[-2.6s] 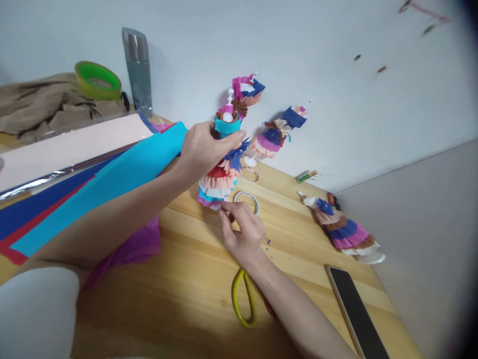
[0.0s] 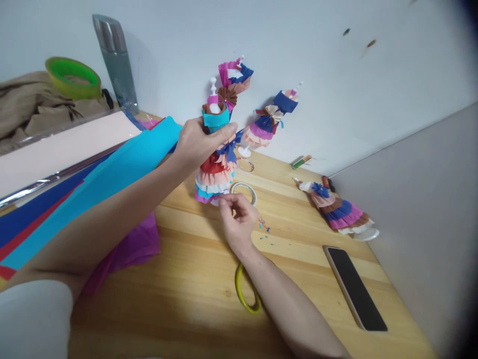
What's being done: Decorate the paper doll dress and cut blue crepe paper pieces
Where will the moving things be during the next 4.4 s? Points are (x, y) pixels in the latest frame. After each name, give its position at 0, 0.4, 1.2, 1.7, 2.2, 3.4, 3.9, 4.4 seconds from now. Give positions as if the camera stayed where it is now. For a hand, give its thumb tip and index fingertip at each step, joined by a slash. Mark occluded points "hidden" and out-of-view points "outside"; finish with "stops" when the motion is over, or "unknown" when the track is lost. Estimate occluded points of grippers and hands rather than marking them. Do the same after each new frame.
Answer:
ruffled paper dress with turquoise bodice on mannequin: (217, 160) (234, 183) (248, 193) (279, 183) (281, 184) (274, 185) (271, 183) (268, 183)
left hand: (235, 125)/(224, 135) (260, 165)/(248, 164) (278, 168)/(277, 143) (232, 176)/(223, 183) (244, 183)/(241, 179) (242, 181)/(250, 176) (239, 178)/(241, 182) (239, 178)/(236, 183)
right hand: (222, 201)/(218, 205) (281, 181)/(284, 153) (291, 144)/(279, 141) (338, 139)/(323, 142) (344, 140)/(328, 142) (328, 141)/(316, 142) (326, 140)/(313, 142) (323, 139)/(308, 143)

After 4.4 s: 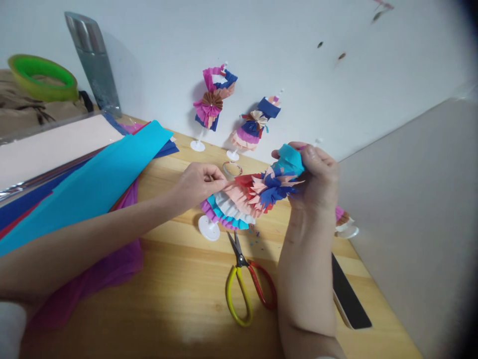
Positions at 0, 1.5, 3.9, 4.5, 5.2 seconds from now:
ruffled paper dress with turquoise bodice on mannequin: (254, 189) (251, 191) (276, 212) (272, 211) (271, 198)
left hand: (226, 184)/(223, 189) (212, 174)/(209, 181) (219, 236)/(210, 232) (217, 233)/(214, 228) (205, 218)/(210, 227)
right hand: (303, 145)/(290, 148) (300, 143)/(291, 147) (343, 135)/(320, 151) (336, 140)/(320, 153) (338, 143)/(321, 153)

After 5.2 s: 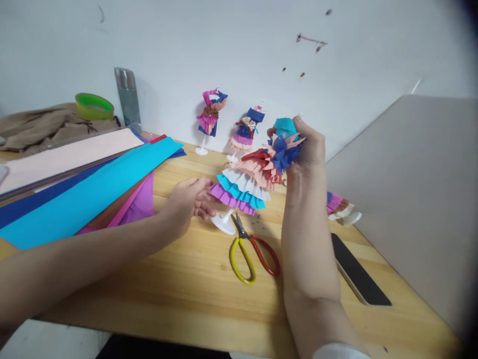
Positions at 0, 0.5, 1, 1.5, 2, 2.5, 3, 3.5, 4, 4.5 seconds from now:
ruffled paper dress with turquoise bodice on mannequin: (259, 168) (263, 170) (259, 171) (247, 174) (244, 173) (245, 173) (249, 167) (242, 169) (236, 172) (224, 170)
left hand: (207, 180)/(211, 186) (219, 192)/(218, 196) (216, 184)/(215, 192) (221, 189)/(215, 191) (213, 184)/(209, 188) (219, 187)/(210, 188) (207, 180)/(205, 190) (202, 174)/(199, 172) (265, 124)/(257, 117) (237, 124)/(232, 124)
right hand: (294, 115)/(286, 125) (299, 115)/(287, 123) (293, 116)/(281, 122) (272, 118)/(265, 125) (268, 120)/(262, 125) (263, 117)/(259, 128) (279, 112)/(274, 124) (263, 116)/(263, 133) (265, 100)/(252, 140) (271, 103)/(259, 113)

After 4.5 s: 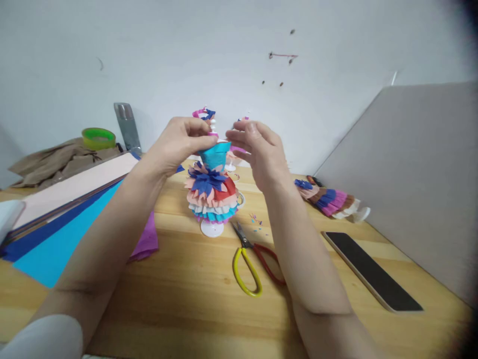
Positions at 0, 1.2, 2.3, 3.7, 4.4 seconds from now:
ruffled paper dress with turquoise bodice on mannequin: (212, 183) (185, 178) (192, 176) (211, 169) (214, 161)
turquoise blue crepe paper sheet: (78, 229) (78, 229) (78, 229) (129, 207) (118, 233)
left hand: (217, 142)/(213, 143) (186, 131)/(181, 133) (206, 140)/(203, 140) (143, 181)/(138, 176) (166, 194)/(162, 190)
right hand: (242, 122)/(236, 130) (208, 182)/(207, 186) (207, 148)/(204, 142) (227, 142)/(231, 138) (226, 132)/(224, 134)

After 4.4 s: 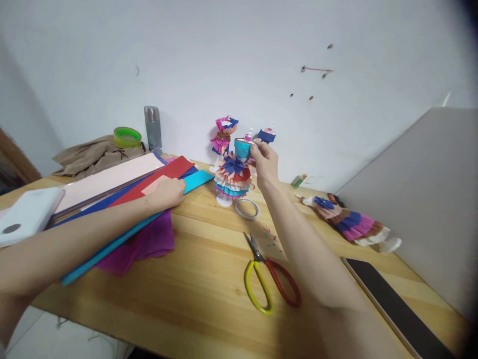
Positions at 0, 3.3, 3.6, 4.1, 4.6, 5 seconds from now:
turquoise blue crepe paper sheet: (138, 227) (158, 217) (197, 231) (201, 229) (196, 233) (193, 238)
left hand: (184, 196)/(180, 191) (191, 230)/(193, 236) (188, 219)/(193, 222) (199, 213)/(200, 217) (184, 249)/(180, 258) (164, 255)/(164, 262)
right hand: (251, 144)/(248, 144) (239, 254)/(230, 256) (238, 242)/(228, 237) (242, 237)/(231, 232) (278, 257)/(276, 260) (297, 278)/(294, 278)

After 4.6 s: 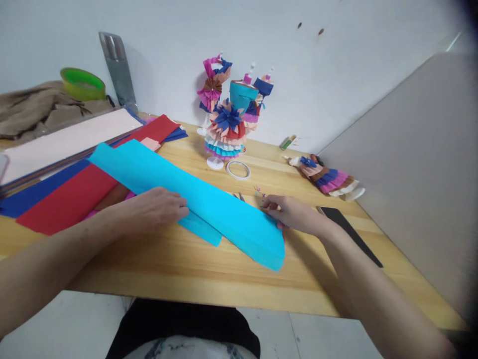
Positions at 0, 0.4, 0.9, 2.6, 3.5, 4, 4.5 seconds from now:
turquoise blue crepe paper sheet: (187, 196) (184, 201) (176, 208) (168, 218) (156, 183) (153, 181) (151, 181)
scissors with yellow and red handles: (241, 197) (241, 197) (241, 197) (275, 248) (282, 211) (263, 216) (259, 207)
left hand: (176, 213)/(173, 222) (155, 220)/(156, 226) (147, 215)/(149, 223) (183, 181)/(185, 181) (169, 155)/(171, 150) (186, 213)/(182, 218) (181, 215)/(183, 222)
right hand: (267, 210)/(265, 213) (283, 225)/(280, 225) (276, 216)/(270, 217) (260, 226)/(260, 216) (270, 219)/(261, 198) (252, 221)/(250, 207) (248, 210)/(248, 223)

